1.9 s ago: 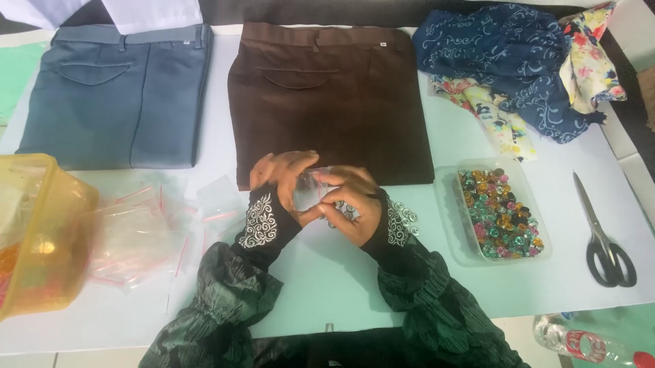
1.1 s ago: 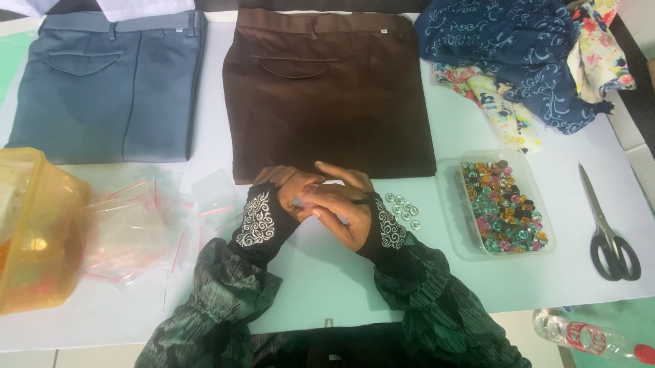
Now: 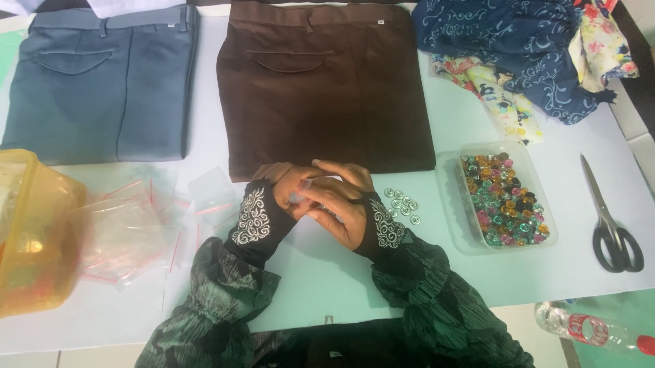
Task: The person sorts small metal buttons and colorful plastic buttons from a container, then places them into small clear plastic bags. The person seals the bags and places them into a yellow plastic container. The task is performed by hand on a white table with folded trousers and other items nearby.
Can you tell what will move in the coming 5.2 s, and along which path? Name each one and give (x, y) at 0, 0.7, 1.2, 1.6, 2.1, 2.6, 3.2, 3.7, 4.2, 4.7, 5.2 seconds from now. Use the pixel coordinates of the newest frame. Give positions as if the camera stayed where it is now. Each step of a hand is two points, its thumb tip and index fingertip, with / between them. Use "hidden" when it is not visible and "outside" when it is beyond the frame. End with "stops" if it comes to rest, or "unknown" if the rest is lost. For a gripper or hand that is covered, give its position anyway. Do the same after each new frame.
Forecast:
small clear zip bag: (300, 194) (295, 193) (283, 176) (340, 184) (352, 203) (353, 205) (354, 209) (357, 212) (359, 214) (361, 219) (373, 215)
small round metal button: hidden hidden hidden hidden hidden hidden hidden (418, 218) (418, 220) (355, 224) hidden
left hand: (316, 193)/(316, 178) (307, 194)/(305, 185) (323, 179)/(305, 169) (379, 192)/(368, 180) (381, 205)/(377, 194) (380, 208)/(376, 198) (385, 216)/(381, 202) (385, 217)/(382, 205) (387, 218)/(384, 205) (393, 223)/(391, 206) (401, 218)/(401, 204)
right hand: (309, 213)/(297, 192) (304, 218)/(293, 203) (378, 173)/(371, 158) (410, 219)/(403, 201) (413, 213)/(407, 210) (417, 216)/(411, 214) (422, 217)/(416, 214) (424, 217)/(419, 213) (423, 211)/(418, 212) (357, 217)/(355, 216) (410, 201)/(406, 192)

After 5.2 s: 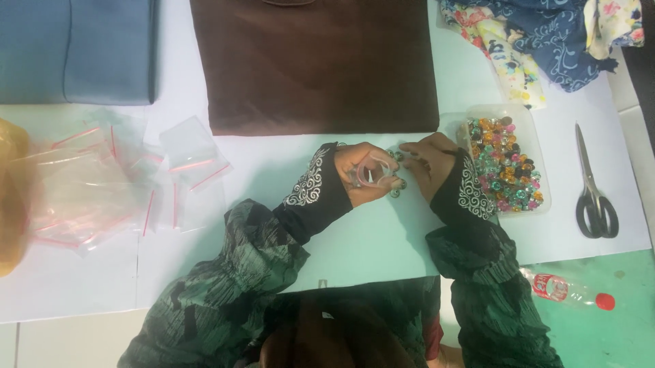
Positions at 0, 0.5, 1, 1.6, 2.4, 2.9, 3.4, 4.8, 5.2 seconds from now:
small round metal button: hidden hidden hidden (383, 187) (383, 187) (383, 187) (383, 187) (410, 163) hidden
left hand: (397, 176)/(398, 162) (395, 181)/(395, 166) (393, 180)/(391, 167) (392, 170)/(389, 153) (387, 172)/(382, 156) (386, 171)/(387, 164) (386, 174)/(381, 162) (386, 180)/(384, 166) (387, 169)/(377, 159)
right hand: (410, 158)/(405, 149) (408, 156)/(402, 158) (388, 158)/(385, 158) (395, 149)/(394, 144) (389, 148)/(385, 144) (396, 169)/(392, 166) (403, 142)/(404, 142) (411, 153)/(408, 152) (403, 169)/(399, 165)

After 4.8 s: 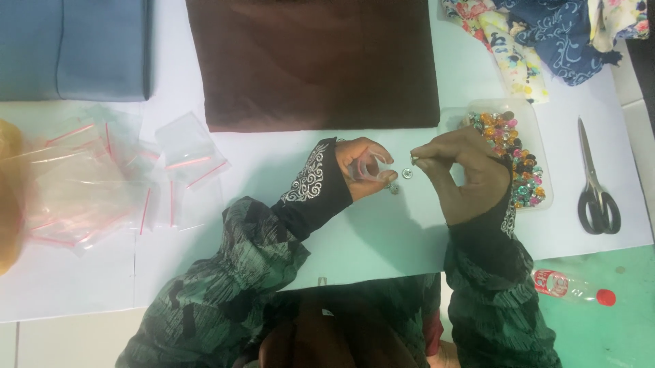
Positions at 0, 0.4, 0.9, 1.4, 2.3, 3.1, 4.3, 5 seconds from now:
left hand: (390, 177)/(387, 163) (390, 167)/(380, 156) (388, 177)/(383, 162) (393, 175)/(384, 161) (376, 192)/(382, 164) (374, 198)/(388, 167) (386, 177)/(385, 165) (388, 201)/(386, 191)
right hand: (416, 151)/(413, 150) (407, 167)/(403, 163) (410, 168)/(404, 168) (408, 165)/(409, 164) (385, 184)/(387, 179) (393, 179)/(392, 179) (405, 181)/(403, 182) (378, 181)/(377, 174)

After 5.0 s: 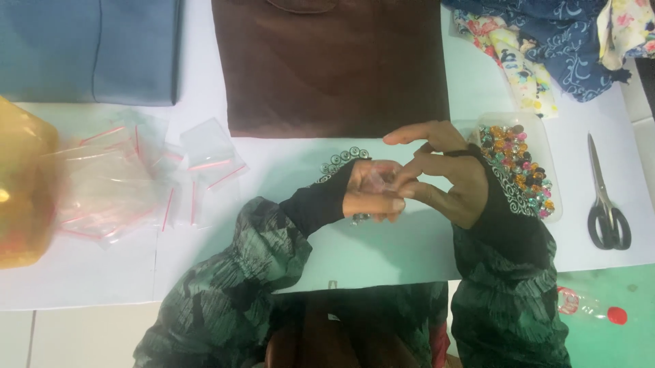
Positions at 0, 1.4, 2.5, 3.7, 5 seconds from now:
small clear zip bag: (378, 184) (380, 46) (374, 56) outside outside
left hand: (402, 209)/(400, 200) (423, 51)/outside outside outside (211, 237)/(214, 233)
right hand: (395, 189)/(394, 183) (415, 11)/outside (428, 3)/outside outside (341, 132)/(335, 132)

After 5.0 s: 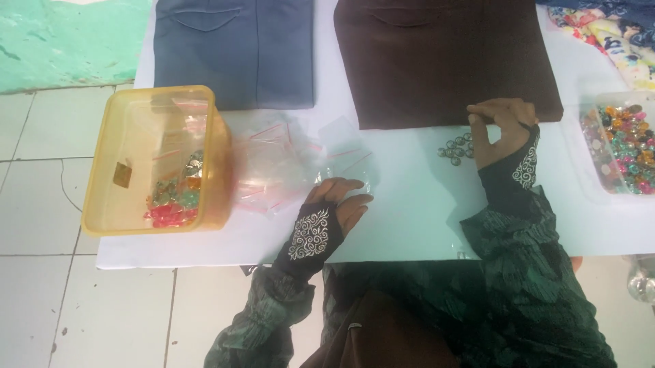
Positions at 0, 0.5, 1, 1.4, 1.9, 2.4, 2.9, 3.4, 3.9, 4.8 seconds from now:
small clear zip bag: (350, 174) (353, 176) (347, 183) (365, 187) (432, 205) (517, 154) (508, 110) (436, 98) (426, 104) (413, 120)
left hand: (361, 204)/(367, 198) (332, 181)/(342, 168) (329, 182)/(336, 164) (349, 188)/(342, 184) (438, 184)/(433, 185) (514, 140)/(509, 140) (485, 116)/(474, 115) (452, 118)/(432, 80) (445, 123)/(431, 78) (386, 142)/(381, 138)
right hand: (474, 111)/(467, 111) (383, 172)/(383, 154) (355, 196)/(358, 185) (384, 192)/(386, 190) (449, 223)/(448, 216) (523, 187)/(522, 181) (551, 119)/(549, 102) (452, 94)/(454, 92) (437, 115)/(440, 109) (450, 115)/(433, 99)

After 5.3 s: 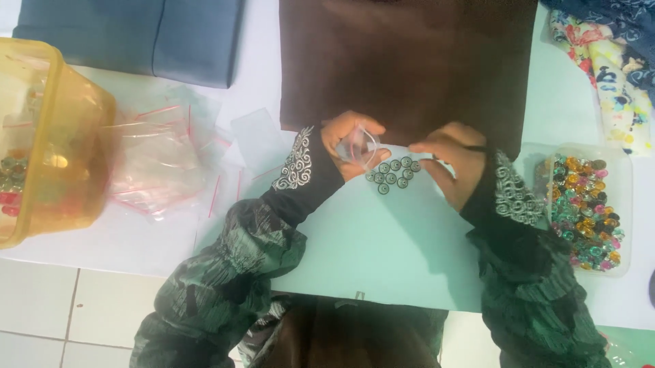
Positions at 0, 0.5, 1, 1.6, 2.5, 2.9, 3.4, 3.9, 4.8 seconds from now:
left hand: (390, 164)/(372, 136) (382, 178)/(368, 156) (394, 177)/(376, 162) (389, 174)/(382, 141) (388, 156)/(373, 152) (392, 154)/(376, 155) (388, 161)/(374, 153) (386, 148)/(371, 144) (385, 153)/(372, 151)
right hand: (418, 157)/(411, 148) (411, 168)/(404, 166) (418, 158)/(409, 155) (373, 165)/(365, 158) (398, 169)/(394, 167) (400, 161)/(399, 159) (377, 148)/(371, 143) (404, 188)/(399, 176) (402, 176)/(397, 179)

